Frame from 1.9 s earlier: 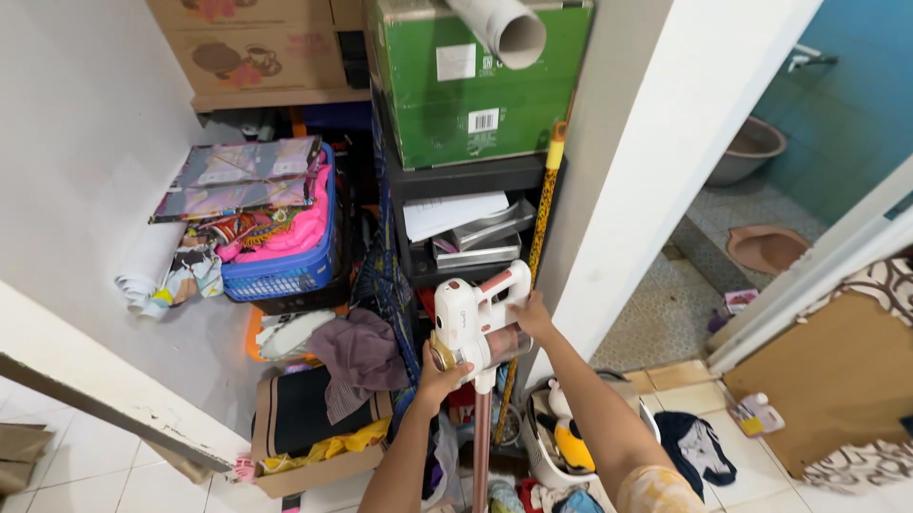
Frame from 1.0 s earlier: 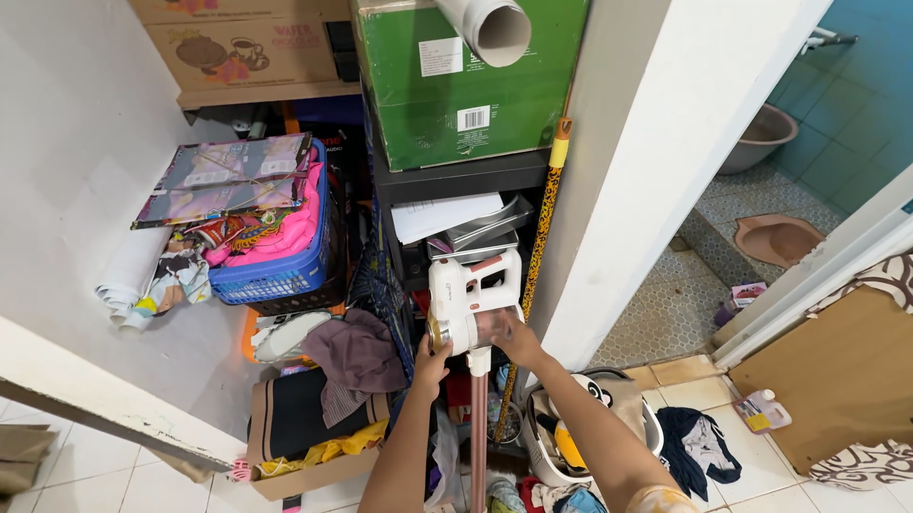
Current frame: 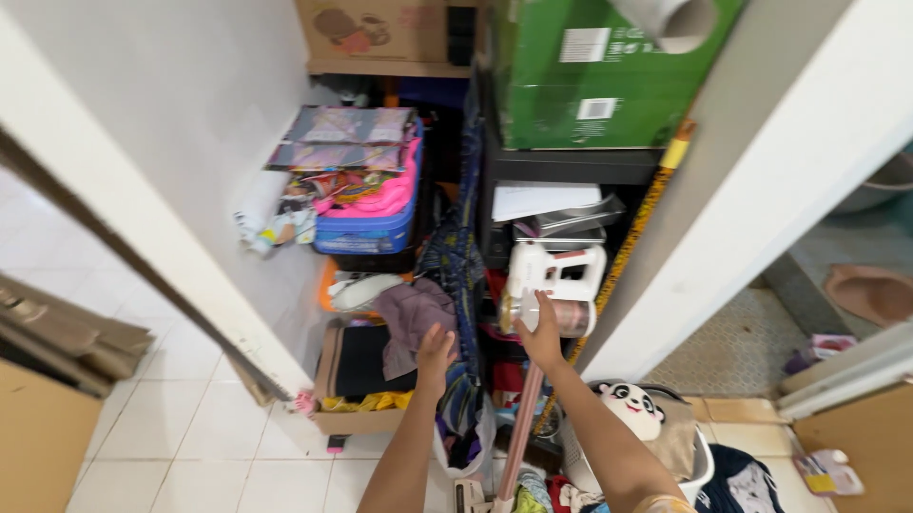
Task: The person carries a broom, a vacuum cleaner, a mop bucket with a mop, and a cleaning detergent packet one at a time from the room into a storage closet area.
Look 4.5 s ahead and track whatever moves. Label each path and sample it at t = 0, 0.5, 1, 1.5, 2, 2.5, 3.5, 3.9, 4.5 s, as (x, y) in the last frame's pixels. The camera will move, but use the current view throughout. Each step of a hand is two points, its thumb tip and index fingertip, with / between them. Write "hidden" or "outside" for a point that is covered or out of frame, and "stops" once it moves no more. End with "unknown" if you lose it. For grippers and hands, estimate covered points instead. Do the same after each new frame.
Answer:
left hand: (449, 334)/(439, 324) (282, 373)/(272, 359) (100, 434)/(91, 427) (33, 334)/(30, 334) (26, 222)/(30, 220) (64, 145)/(74, 145) (149, 65)/(155, 67) (194, 49)/(200, 52) (232, 34)/(238, 38)
right hand: (515, 319)/(538, 291) (360, 331)/(379, 300) (189, 352)/(207, 319) (127, 262)/(149, 245) (69, 185)/(97, 176) (143, 135)/(171, 131) (243, 78)/(262, 83) (275, 61)/(292, 66) (296, 39)/(310, 44)

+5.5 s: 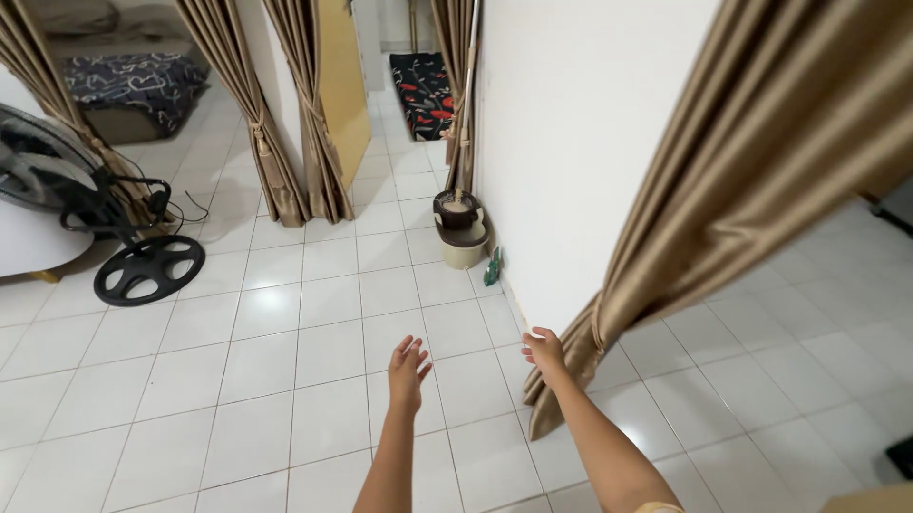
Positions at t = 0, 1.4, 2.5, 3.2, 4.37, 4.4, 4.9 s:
spin mop with steel handle: (466, 114) (466, 114) (521, 98) (546, 88) (525, 88) (527, 87) (558, 82)
beige and brown mop bucket: (462, 239) (462, 239) (462, 239) (513, 208) (490, 176) (491, 177) (502, 213)
left hand: (414, 346)/(411, 337) (429, 185)/(428, 188) (505, 156)/(503, 159) (538, 137)/(538, 147) (517, 152)/(517, 156) (518, 153)/(518, 156) (544, 166)/(549, 170)
right hand: (524, 334)/(532, 329) (511, 194)/(517, 202) (527, 247)/(541, 255) (523, 242)/(524, 252) (507, 203)/(507, 204) (508, 205)/(508, 206) (527, 247)/(525, 248)

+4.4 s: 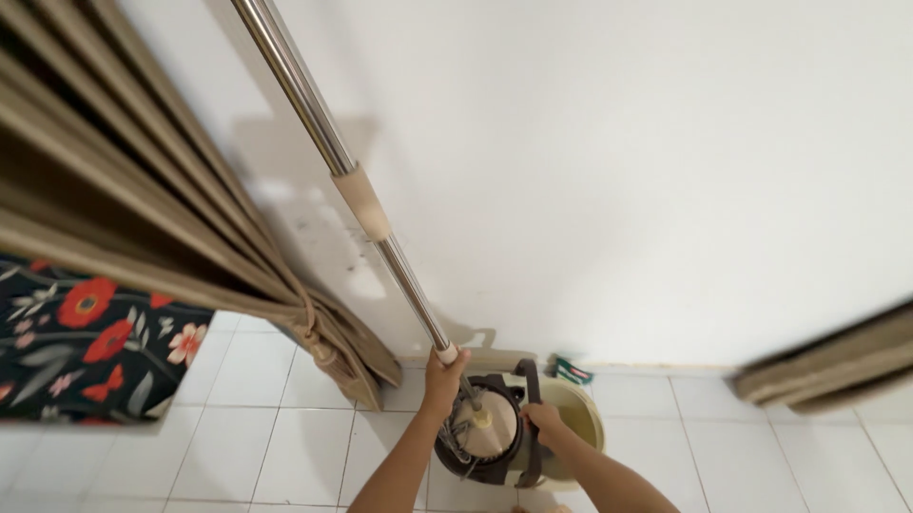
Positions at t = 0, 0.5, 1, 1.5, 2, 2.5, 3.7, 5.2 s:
spin mop with steel handle: (399, 271) (652, 251) outside outside outside outside outside outside
beige and brown mop bucket: (522, 432) (650, 450) outside outside outside outside outside outside
left hand: (467, 350)/(458, 349) (667, 353)/(650, 345) outside outside outside outside outside outside
right hand: (516, 405)/(521, 406) (681, 427)/(684, 432) outside outside outside outside outside outside

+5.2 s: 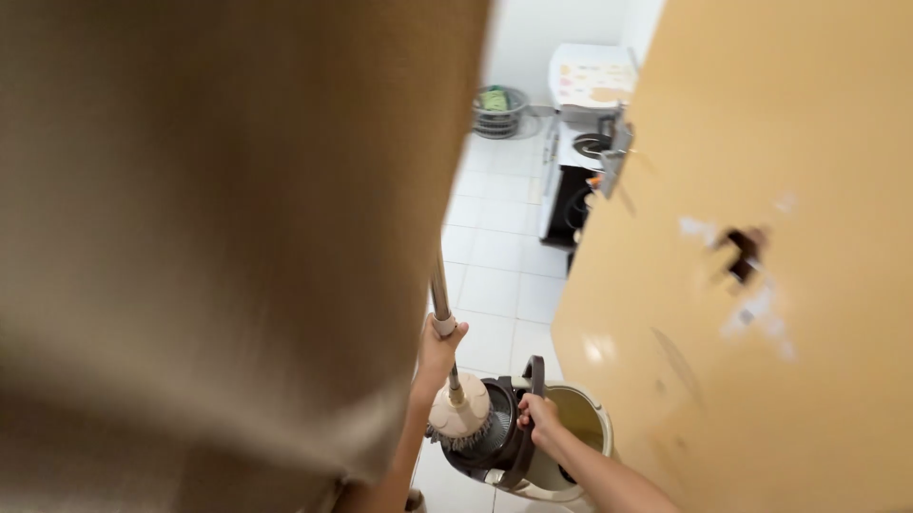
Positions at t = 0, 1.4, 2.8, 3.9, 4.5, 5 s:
spin mop with steel handle: (441, 296) (151, 105) (128, 115) (133, 99) (130, 165) (190, 207)
beige and brown mop bucket: (528, 442) (332, 244) (299, 233) (273, 192) hidden hidden
left hand: (467, 322)/(453, 325) (213, 163)/(205, 169) (183, 183)/(175, 191) (200, 213)/(190, 220) (217, 271)/(207, 283) (261, 295)/(260, 310)
right hand: (519, 399)/(528, 402) (314, 218)/(317, 214) (285, 207)/(287, 207) (149, 162)/(147, 167) (215, 281)/(214, 280) (253, 314)/(248, 326)

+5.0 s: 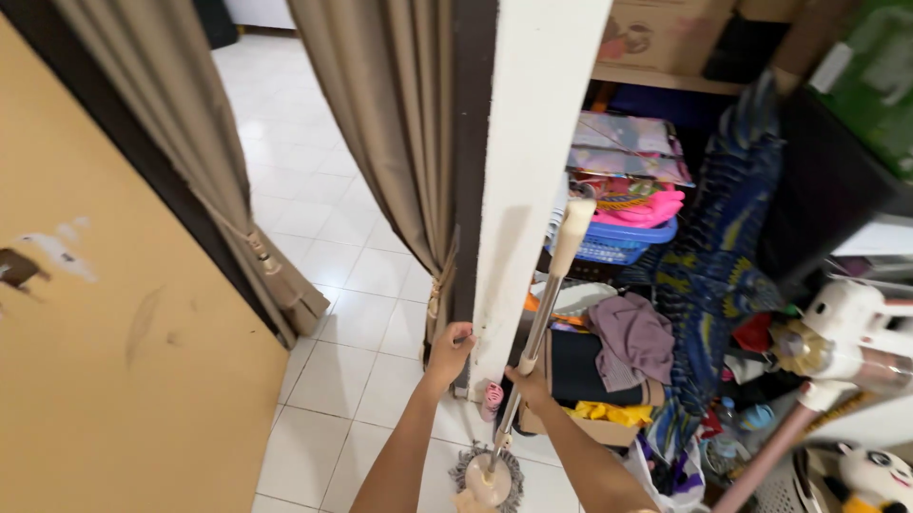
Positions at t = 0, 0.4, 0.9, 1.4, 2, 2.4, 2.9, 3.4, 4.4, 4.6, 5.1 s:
spin mop with steel handle: (539, 325) (512, 300) (496, 252) (496, 252) hidden hidden hidden hidden hidden hidden hidden
left hand: (473, 338)/(470, 327) (453, 324)/(451, 314) (369, 290)/(370, 284) (317, 235)/(318, 234) (335, 179)/(337, 178) (352, 123)/(355, 125) (385, 82)/(386, 87) (413, 61)/(414, 65) (445, 26)/(446, 30) (450, 23)/(450, 28) (462, 14)/(462, 19)
right hand: (500, 368)/(509, 371) (500, 318)/(515, 320) (509, 270)/(557, 274) (387, 234)/(392, 211) (415, 195)/(434, 182) (445, 166)/(463, 161) (467, 110)/(482, 109) (478, 90)/(491, 90) (493, 37)/(503, 37) (494, 39)/(503, 38) (503, 33)/(512, 34)

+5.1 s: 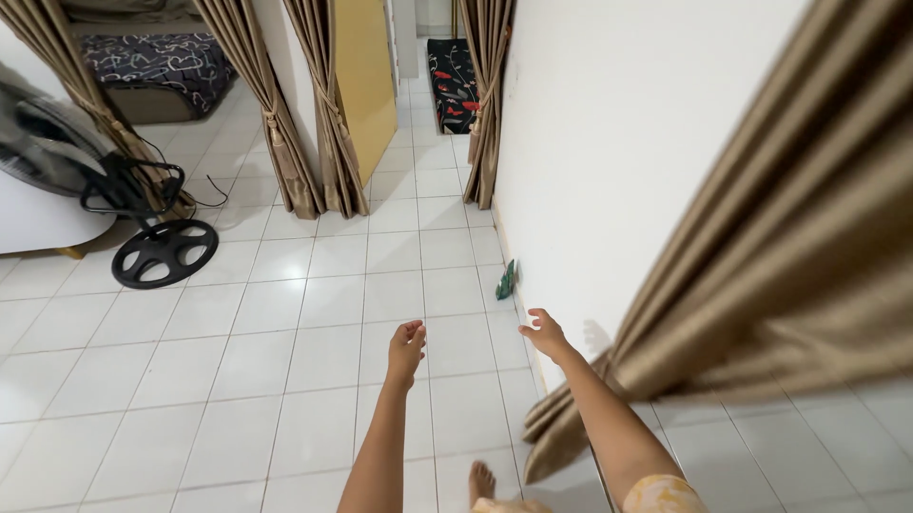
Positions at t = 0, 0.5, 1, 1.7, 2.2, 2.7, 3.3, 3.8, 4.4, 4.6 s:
green detergent packet: (506, 281) (506, 281) (506, 281) (533, 276) (541, 279) (534, 273) (566, 258) (574, 367) outside outside
left hand: (421, 329)/(420, 325) (434, 297)/(434, 297) (449, 272)/(449, 274) (467, 260)/(468, 264) (475, 258)/(475, 262) (500, 249)/(501, 251) (565, 252)/(569, 255) (600, 387)/(607, 396) outside outside
right hand: (518, 330)/(531, 313) (523, 299)/(534, 290) (524, 296)/(532, 287) (533, 270)/(543, 277) (549, 273)/(554, 279) (546, 274)/(550, 280) (588, 266)/(588, 275) (599, 393)/(595, 404) outside outside

